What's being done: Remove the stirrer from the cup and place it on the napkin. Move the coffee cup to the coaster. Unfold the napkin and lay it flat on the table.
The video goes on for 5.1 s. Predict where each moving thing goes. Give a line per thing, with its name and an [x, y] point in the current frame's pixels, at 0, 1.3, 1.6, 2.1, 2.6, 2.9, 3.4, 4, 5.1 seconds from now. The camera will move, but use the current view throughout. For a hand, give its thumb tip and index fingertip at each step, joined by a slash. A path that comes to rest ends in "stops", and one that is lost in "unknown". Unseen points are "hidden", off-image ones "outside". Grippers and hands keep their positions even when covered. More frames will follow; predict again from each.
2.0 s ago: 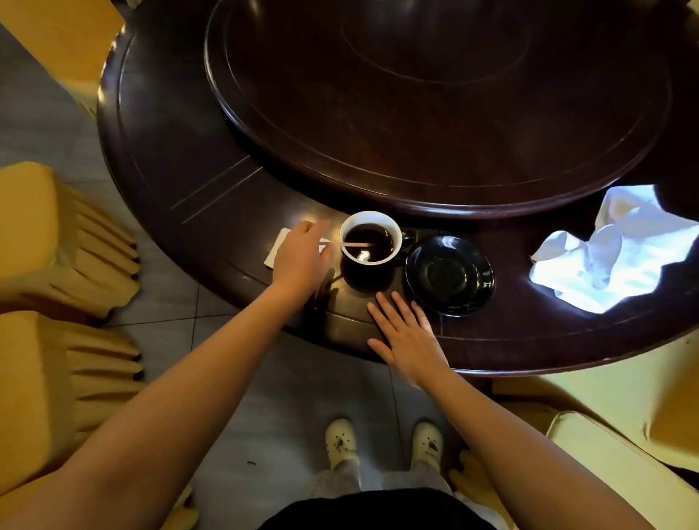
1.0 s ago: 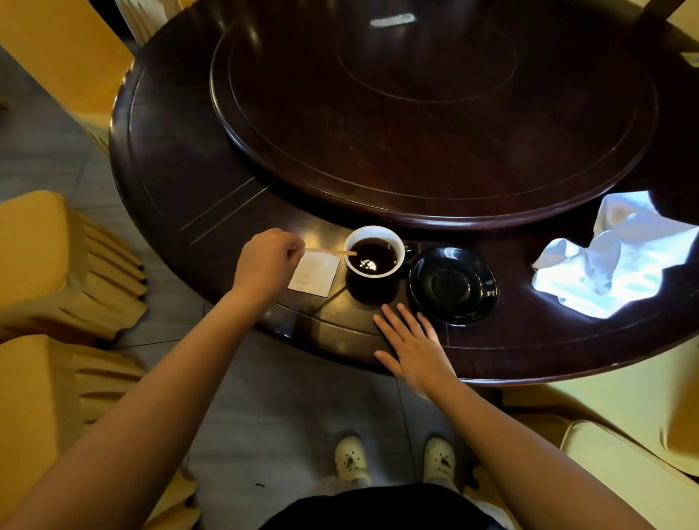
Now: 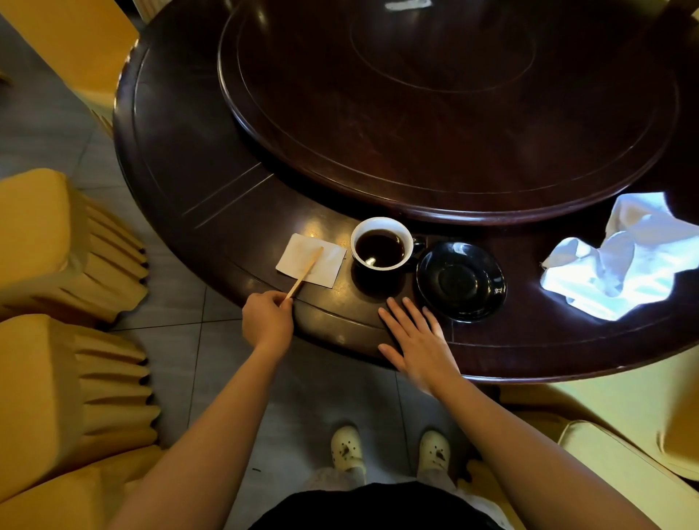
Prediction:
black coffee cup with white interior: [381, 251] [381, 251] [382, 249] [382, 248] [398, 242] [439, 247] [475, 274] [478, 273] [485, 276]
left hand: [287, 296]/[285, 296] [373, 325]/[361, 297] [373, 325]/[361, 297] [372, 326]/[360, 299] [373, 322]/[359, 297] [376, 318]/[358, 298] [380, 319]/[358, 293] [433, 339]/[406, 308] [461, 364]/[442, 330]
right hand: [381, 342]/[384, 306] [424, 269]/[421, 258] [418, 246]/[414, 239] [412, 247]/[408, 246] [429, 242]/[427, 241] [471, 252]/[469, 254] [501, 279]/[507, 283] [503, 281]/[507, 284] [588, 270]/[591, 246]

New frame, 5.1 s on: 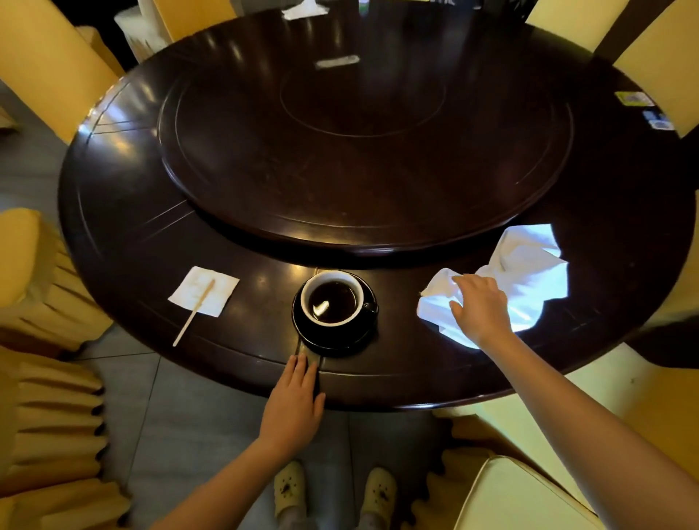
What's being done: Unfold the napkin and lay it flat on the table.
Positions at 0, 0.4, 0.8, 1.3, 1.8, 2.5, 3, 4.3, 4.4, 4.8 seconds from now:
white cloth napkin: [500, 284] [502, 293] [511, 300] [490, 293] [531, 238] [489, 197] [502, 227] [509, 12] [502, 22] [475, 178]
left hand: [324, 391]/[314, 358] [362, 385]/[358, 376] [484, 305]/[478, 264] [504, 251]/[500, 254] [573, 111]/[573, 115] [467, 15]/[479, 17] [500, 166]/[496, 132] outside outside [453, 197]/[443, 201]
right hand: [448, 299]/[454, 276] [474, 310]/[475, 309] [513, 280]/[503, 279] [523, 262]/[507, 241] [594, 170]/[648, 187] [645, 242]/[667, 262] outside/[694, 159] outside outside [533, 191]/[539, 188]

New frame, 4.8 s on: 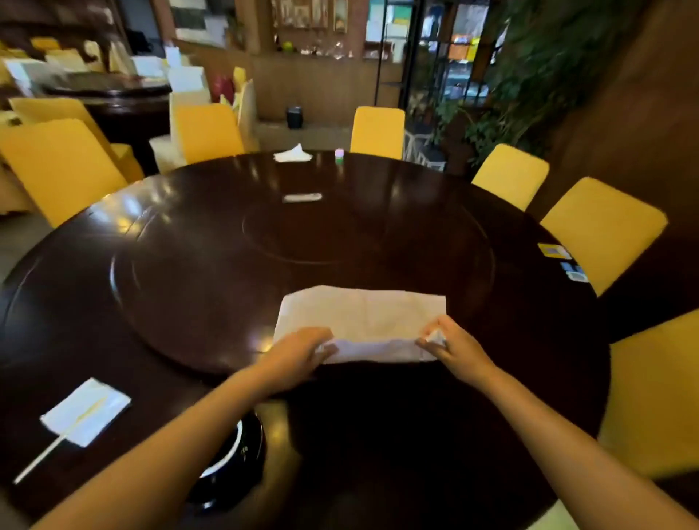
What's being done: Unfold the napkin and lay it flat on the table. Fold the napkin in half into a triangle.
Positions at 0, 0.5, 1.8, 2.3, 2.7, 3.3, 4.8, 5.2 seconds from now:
white cloth napkin: [366, 322] [369, 404] [371, 431] [372, 429] [373, 426] [374, 424] stops
left hand: [334, 343]/[328, 344] [336, 507]/[326, 495] [335, 507]/[333, 467] [330, 512]/[323, 466] [330, 513]/[323, 467] [340, 492]/[333, 451] [312, 349]/[291, 332] [278, 341]/[274, 333]
right hand: [418, 342]/[425, 338] [455, 444]/[472, 455] [353, 508]/[351, 472] [469, 493]/[478, 455] [468, 448]/[471, 451] [428, 438]/[437, 419] [410, 341]/[416, 321] [435, 373]/[440, 348]

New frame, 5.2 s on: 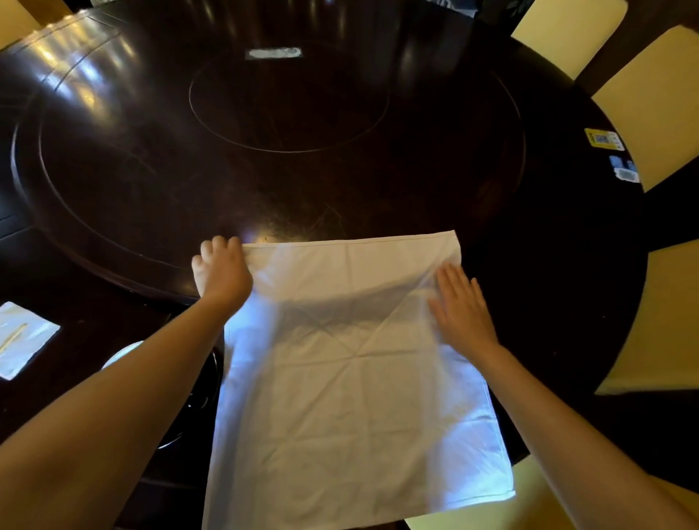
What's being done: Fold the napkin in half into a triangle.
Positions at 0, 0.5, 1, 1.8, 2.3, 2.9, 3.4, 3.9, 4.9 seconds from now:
white cloth napkin: [358, 358] [367, 389] [376, 393] [378, 396] [376, 394] [396, 400] [397, 387] [387, 391] [381, 384]
left hand: [235, 259]/[230, 248] [339, 304]/[334, 297] [478, 446]/[480, 434] [500, 487]/[506, 486] [499, 507]/[504, 502] [351, 395]/[339, 379] [346, 342]/[345, 334] [330, 359]/[309, 345] [271, 350]/[270, 351]
right hand: [432, 299]/[441, 269] [442, 357]/[444, 324] [499, 444]/[497, 417] [512, 493]/[498, 496] [523, 492]/[503, 495] [503, 491]/[500, 492] [452, 509]/[448, 522] [481, 480]/[483, 479] [395, 414]/[409, 378]

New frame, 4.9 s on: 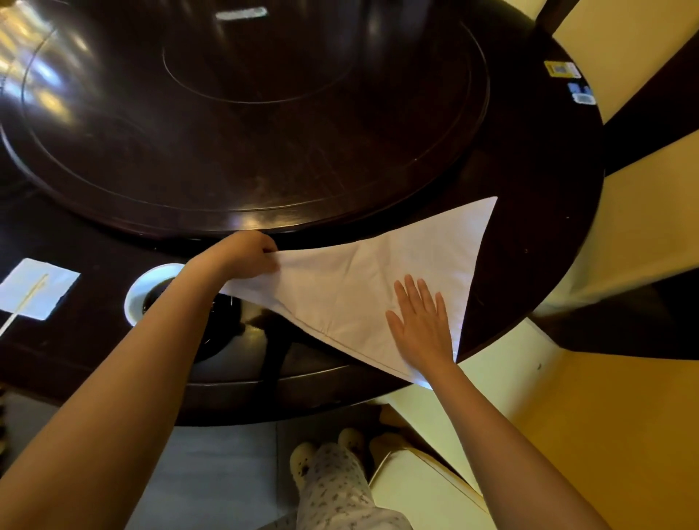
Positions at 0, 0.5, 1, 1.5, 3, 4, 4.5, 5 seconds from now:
white cloth napkin: [377, 290] [376, 298] [385, 289] [410, 292] [412, 302] [388, 291] stops
left hand: [277, 261]/[276, 264] [265, 245]/[265, 241] [252, 240]/[256, 242] [371, 314]/[384, 302] [375, 342]/[373, 325] [306, 285]/[295, 269] [363, 320]/[355, 287] [372, 271]/[365, 245]
right hand: [391, 311]/[401, 281] [383, 292]/[379, 265] [441, 260]/[450, 238] [398, 257]/[387, 244] [384, 261]/[386, 244] [391, 252]/[390, 238] [362, 253]/[361, 230] [421, 257]/[428, 235]

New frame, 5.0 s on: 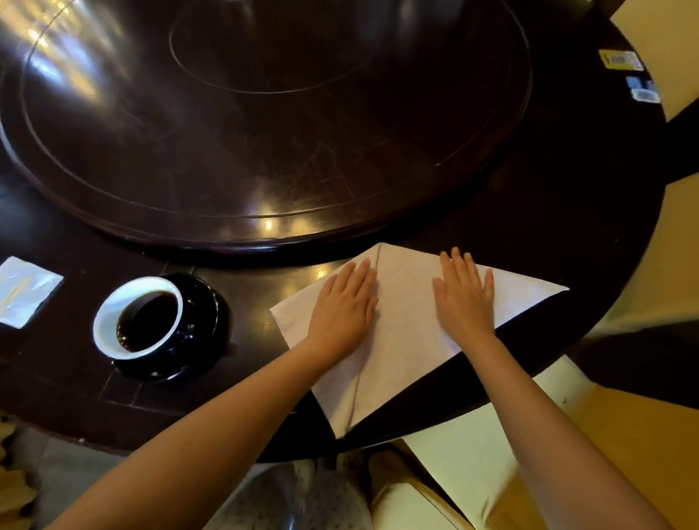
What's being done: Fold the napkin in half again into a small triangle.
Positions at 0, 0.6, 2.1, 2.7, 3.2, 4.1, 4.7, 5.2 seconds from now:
white cloth napkin: [395, 322] [383, 329] [363, 338] [357, 337] stops
left hand: [377, 295]/[372, 263] [380, 281]/[382, 248] [378, 285]/[381, 259] [353, 423]/[355, 402] [353, 423]/[355, 420] [355, 430]/[356, 424] [362, 433]/[357, 423] [348, 400]/[366, 378]
right hand: [437, 278]/[446, 252] [504, 313]/[503, 311] [349, 432]/[356, 421] [383, 421]/[375, 408] [366, 301]/[372, 270] [409, 306]/[405, 273] [385, 270]/[383, 243] [390, 308]/[390, 275]

